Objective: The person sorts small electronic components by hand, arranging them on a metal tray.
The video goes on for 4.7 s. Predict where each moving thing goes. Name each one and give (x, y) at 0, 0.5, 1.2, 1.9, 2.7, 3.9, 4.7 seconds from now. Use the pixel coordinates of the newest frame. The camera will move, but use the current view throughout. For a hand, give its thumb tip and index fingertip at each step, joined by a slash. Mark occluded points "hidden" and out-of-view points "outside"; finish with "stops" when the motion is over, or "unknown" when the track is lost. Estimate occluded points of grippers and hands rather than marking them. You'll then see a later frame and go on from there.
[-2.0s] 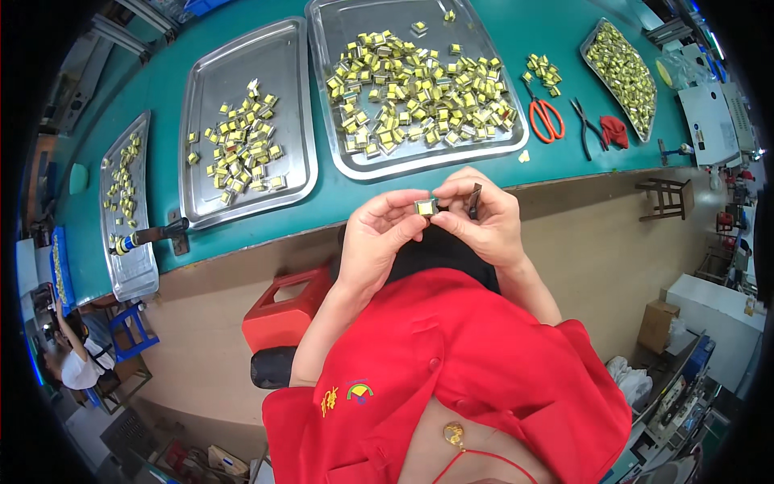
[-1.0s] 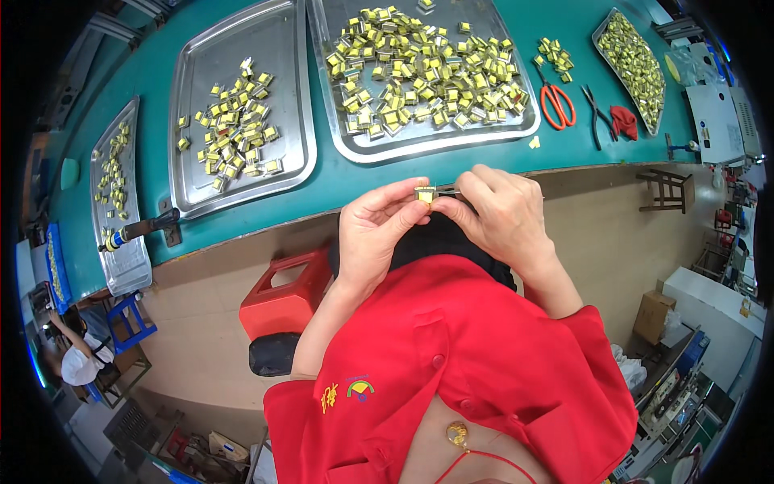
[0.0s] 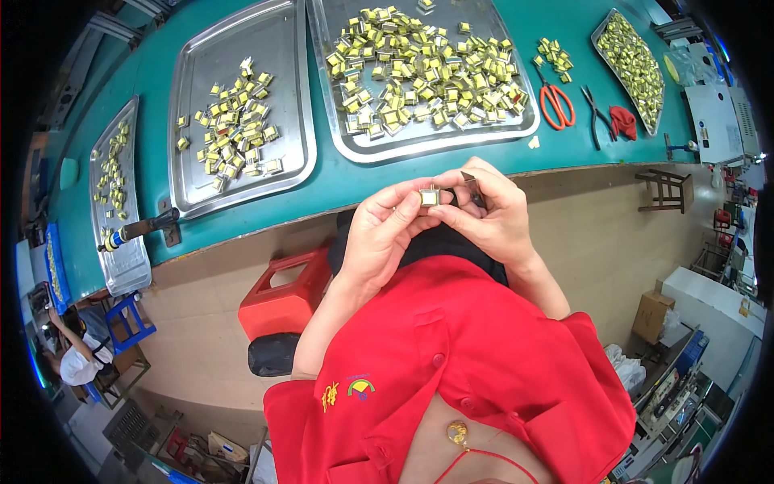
small yellow transformer component: (429, 197) (422, 193) (414, 189) (419, 194) (424, 199) (419, 201) (415, 192)
dark metal tweezers: (474, 189) (482, 162) (436, 192) (443, 197) (444, 200) (448, 203) (447, 189)
left hand: (414, 197)/(430, 179) (423, 205)/(424, 176) (409, 202)/(411, 172) unknown
right hand: (437, 211)/(439, 177) (452, 173)/(453, 153) (422, 204)/(457, 194) (427, 210)/(465, 204) (430, 212)/(466, 206) (437, 216)/(473, 208) (432, 210)/(460, 200)

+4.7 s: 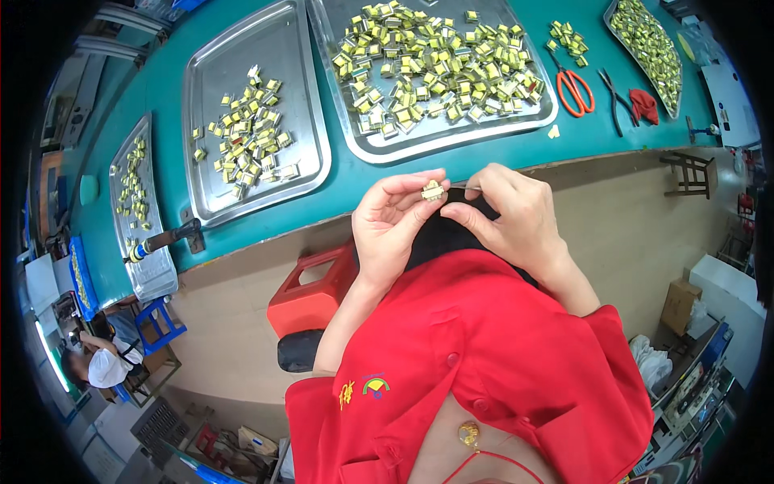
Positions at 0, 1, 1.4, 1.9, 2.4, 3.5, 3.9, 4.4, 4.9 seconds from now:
small yellow transformer component: (432, 190) (437, 195) (429, 187) (416, 193) (402, 200) (405, 206) stops
small yellow transformer component: hidden hidden hidden (442, 113) (440, 181) (441, 186) (438, 180) stops
dark metal tweezers: (464, 186) (457, 199) (460, 196) (473, 178) (485, 158) (491, 177) (491, 181) (487, 178) (475, 173)
left hand: (429, 201)/(423, 180) (432, 206)/(428, 188) (424, 198)/(419, 174) (400, 177)/(407, 154) (426, 190)/(430, 169) (434, 198)/(427, 175) (435, 195)/(430, 167) (420, 186)/(436, 168) (432, 192)/(431, 168)
right hand: (450, 208)/(479, 196) (443, 210)/(479, 204) (449, 201)/(478, 192) (450, 123)/(445, 103) (447, 192)/(449, 165) (453, 199)/(451, 171) (452, 196)/(452, 168) (449, 192)/(450, 168) (456, 183)/(454, 163)

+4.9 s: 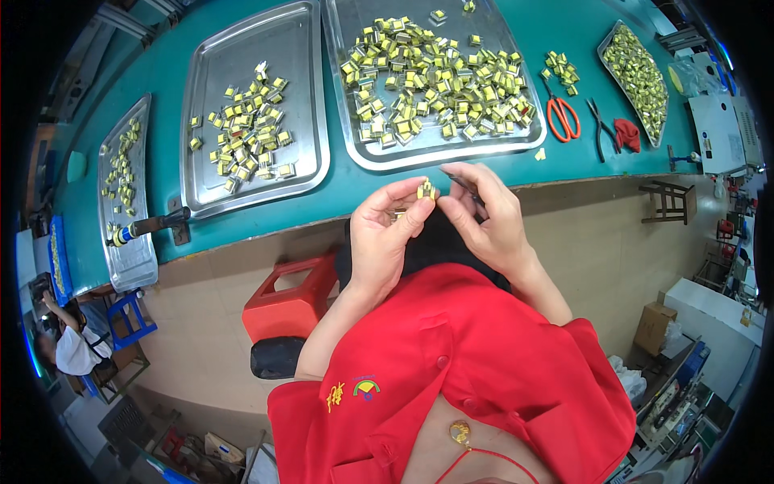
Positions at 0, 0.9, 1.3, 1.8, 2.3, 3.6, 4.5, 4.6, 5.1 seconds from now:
small yellow transformer component: (427, 191) (424, 195) (425, 192) (422, 194) (412, 193) hidden (565, 141) (564, 142) (566, 136)
dark metal tweezers: (467, 186) (462, 190) (447, 196) (460, 184) (502, 179) (558, 172) (577, 185) (577, 189) (586, 203)
red cloth rag: (626, 134) (626, 134) (626, 134) (626, 134) (626, 134) (593, 147) stops
left hand: (425, 202)/(425, 180) (428, 206)/(423, 191) (427, 204)/(422, 188) (423, 205)/(419, 188) (405, 192)/(417, 177) (559, 131)/(558, 132) (568, 138)/(567, 142) (568, 140)/(567, 143) (567, 135)/(564, 137)
right hand: (448, 196)/(448, 176) (467, 193)/(463, 170) (458, 204)/(452, 181) (466, 193)/(460, 171) (501, 178)/(507, 159) (557, 179)/(558, 159) (575, 196)/(575, 173) (575, 199)/(574, 176) (582, 222)/(590, 197)

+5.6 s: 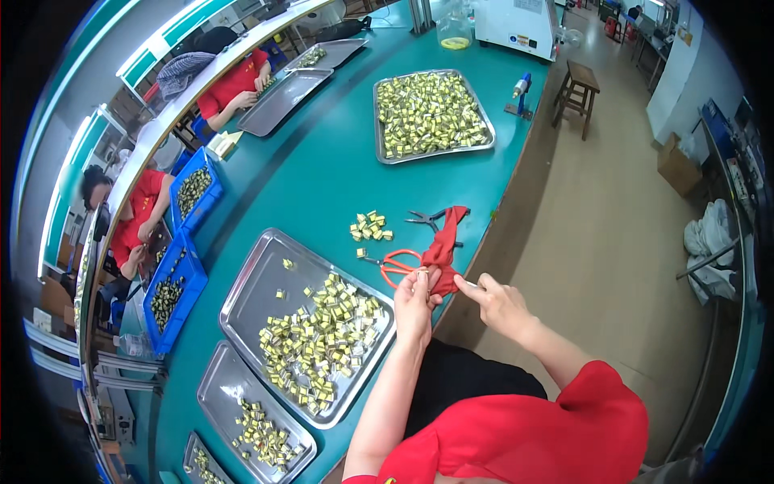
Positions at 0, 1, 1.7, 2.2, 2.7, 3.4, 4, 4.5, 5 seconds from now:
small yellow transformer component: (423, 270) (383, 347) (373, 412) (373, 404) stops
dark metal tweezers: (474, 286) (449, 293) (392, 395) (392, 387) (381, 396) (383, 383) (382, 395) stops
left hand: (423, 270)/(427, 265) (379, 353)/(382, 340) (377, 418)/(368, 404) (370, 411)/(370, 391) stops
right hand: (486, 296)/(457, 279) (435, 302)/(439, 300) (386, 410)/(369, 402) (383, 404)/(370, 396) (383, 395)/(370, 386) (393, 385)/(377, 379) (382, 405)/(387, 388) (381, 408)/(391, 392) (381, 407)/(393, 392)

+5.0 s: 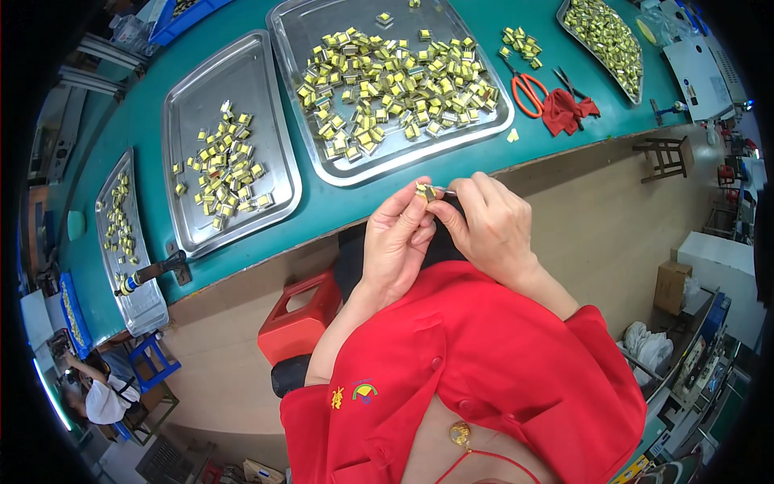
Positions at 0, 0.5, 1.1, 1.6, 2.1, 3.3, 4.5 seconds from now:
small yellow transformer component: (426, 192) (424, 191) (425, 195) (422, 198) (424, 200) (441, 205) (424, 201)
dark metal tweezers: (449, 192) (445, 195) (447, 199) hidden hidden (488, 195) (499, 183)
left hand: (415, 198)/(424, 178) (413, 198)/(422, 180) (414, 199)/(425, 183) (414, 200)/(426, 188) (414, 201)/(427, 190) (435, 215)/(442, 189) (403, 207)/(432, 187)
right hand: (435, 202)/(459, 194) (435, 202)/(457, 201) (444, 202)/(457, 198) (449, 197)/(464, 201) (458, 186)/(476, 197) (456, 211)/(456, 204) (467, 191)/(465, 182)

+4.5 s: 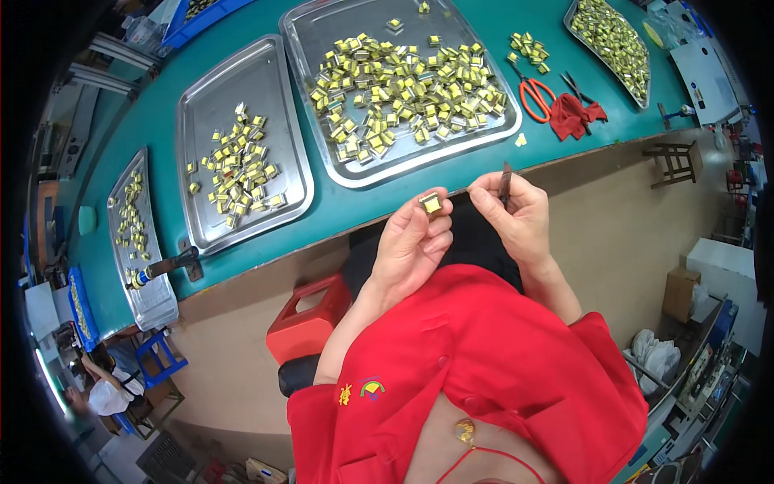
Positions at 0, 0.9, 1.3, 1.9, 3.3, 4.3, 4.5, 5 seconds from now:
small yellow transformer component: (432, 204) (396, 207) (397, 222) hidden (408, 220) (411, 216) (407, 214) (399, 209)
small yellow transformer component: (422, 136) (422, 136) (425, 148) (439, 208) (436, 205) (428, 204) (423, 203) (412, 195)
dark metal tweezers: (505, 186) (454, 132) (458, 134) (486, 193) (484, 200) (478, 193) (496, 166) (459, 158)
left hand: (412, 209)/(440, 191) (379, 189)/(415, 191) (395, 188)/(411, 180) (421, 208)/(434, 192) (429, 216)/(431, 190) (430, 215)/(432, 186) (430, 216)/(428, 184) (419, 209)/(414, 178)
right hand: (474, 194)/(472, 186) (445, 147)/(450, 129) (437, 156)/(442, 142) (451, 221)/(450, 193) (450, 215)/(447, 194) (447, 212)/(443, 185) (464, 181)/(462, 165) (459, 163)/(454, 156)

